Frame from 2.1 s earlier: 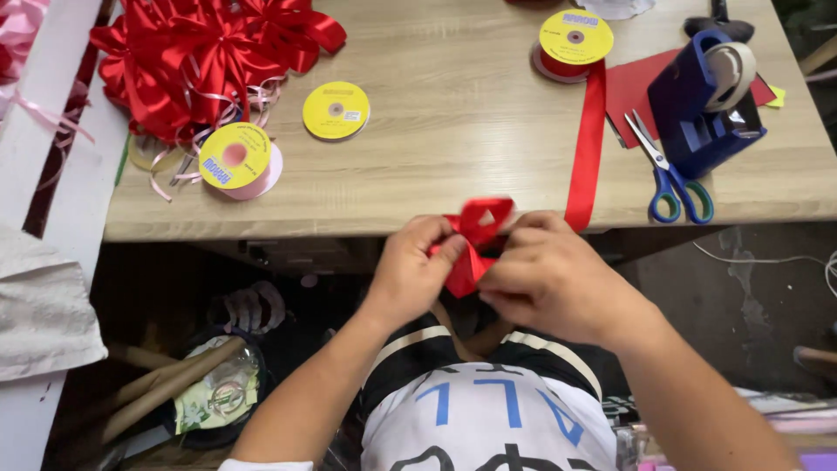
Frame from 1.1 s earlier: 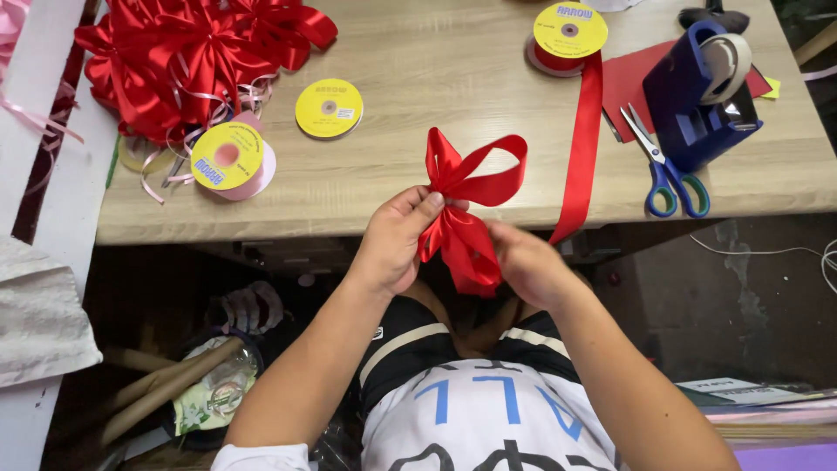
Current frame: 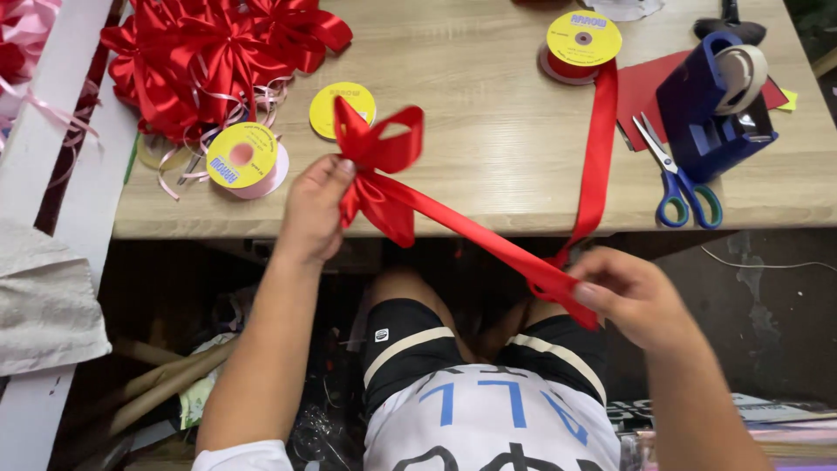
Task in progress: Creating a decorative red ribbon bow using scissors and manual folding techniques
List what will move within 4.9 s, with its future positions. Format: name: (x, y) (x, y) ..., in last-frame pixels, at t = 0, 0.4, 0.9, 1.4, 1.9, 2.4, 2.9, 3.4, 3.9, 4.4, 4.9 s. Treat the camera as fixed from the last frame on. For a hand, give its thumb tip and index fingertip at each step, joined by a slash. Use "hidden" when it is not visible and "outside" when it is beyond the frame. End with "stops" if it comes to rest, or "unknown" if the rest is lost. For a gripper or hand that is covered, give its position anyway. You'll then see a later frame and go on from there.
red satin ribbon bow: (371, 170) (443, 226) (481, 249) (486, 236) (493, 233) (480, 220) (481, 221) (494, 223) (494, 227) (498, 215) (495, 208)
left hand: (352, 164)/(355, 170) (421, 212)/(435, 204) (451, 229)/(469, 221) (464, 219)/(467, 228) (474, 215)/(475, 227) (459, 204)/(459, 215) (454, 207)/(453, 217) (471, 218)/(468, 228) (479, 218)/(476, 230) (479, 214)/(473, 221) (476, 214)/(471, 222)
right hand: (579, 292)/(572, 280) (570, 245)/(557, 242) (501, 229)/(541, 212) (511, 229)/(514, 221) (498, 243)/(496, 233) (505, 252)/(499, 238) (546, 234)/(534, 227) (513, 208)/(515, 192) (513, 226)/(520, 216) (488, 225)/(494, 210) (491, 216)/(498, 222)

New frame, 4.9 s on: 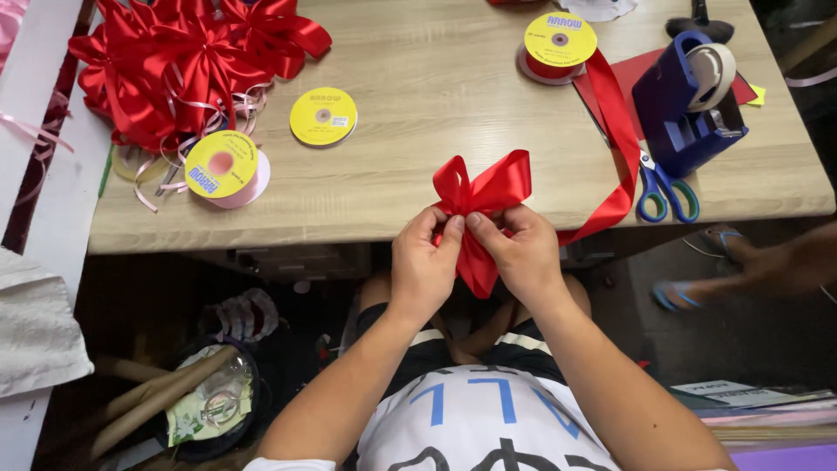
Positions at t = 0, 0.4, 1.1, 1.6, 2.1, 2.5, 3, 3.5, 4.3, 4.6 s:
right hand: (473, 220)/(480, 225) (463, 227)/(468, 218) (477, 236)/(478, 214) (478, 236)/(481, 216) (480, 237)/(484, 218) (486, 239)/(485, 215) (475, 234)/(482, 215) (472, 235)/(471, 216) (478, 226)/(489, 226) (476, 235)/(480, 225)

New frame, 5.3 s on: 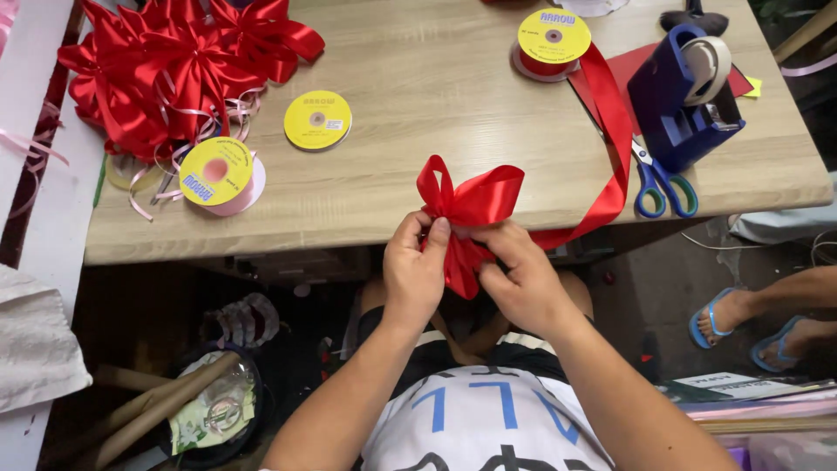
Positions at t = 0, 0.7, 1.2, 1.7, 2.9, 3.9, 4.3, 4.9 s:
red satin ribbon bow: (462, 217) (452, 221) (441, 222) (468, 245) (459, 260) (424, 219) (410, 211) (375, 176)
left hand: (440, 221)/(441, 232) (434, 214)/(439, 225) (418, 207)/(423, 219) (445, 235)/(444, 246) (437, 249)/(442, 249) (407, 210)/(411, 216) (387, 202)/(384, 200) (354, 164)/(351, 170)
right hand: (480, 262)/(462, 230) (486, 259)/(474, 221) (494, 303)/(479, 255) (598, 224)/(582, 253) (507, 196)/(501, 166) (484, 256)/(487, 245) (530, 232)/(532, 230) (514, 180)/(520, 170)

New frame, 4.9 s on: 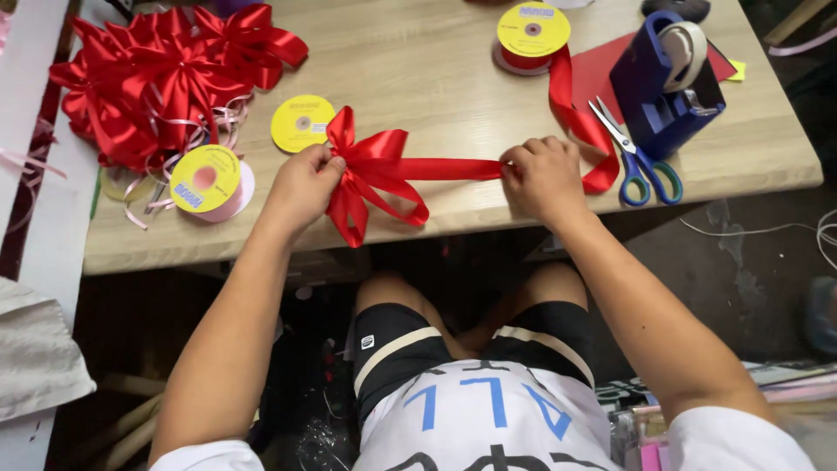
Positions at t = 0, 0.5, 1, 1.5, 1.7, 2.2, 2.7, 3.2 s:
red satin ribbon bow: (362, 173) (357, 167) (334, 173) (314, 175) (304, 178) (294, 205) (286, 206) (293, 213)
blue-handled scissors: (632, 153) (632, 149) (642, 167) (447, 297) (433, 263) (423, 249) (425, 255) (439, 237)
left hand: (341, 162)/(339, 168) (337, 156)/(335, 166) (314, 160)/(306, 176) (285, 166)/(289, 176) (274, 171)/(278, 183) (262, 199)/(265, 209) (255, 199)/(257, 210) (263, 205)/(265, 215)
right hand: (502, 171)/(507, 161) (626, 172)/(638, 164) (650, 199)/(662, 206) (473, 319)/(447, 332) (448, 285)/(420, 302) (433, 272)/(411, 287) (427, 285)/(429, 295) (449, 258)/(440, 273)

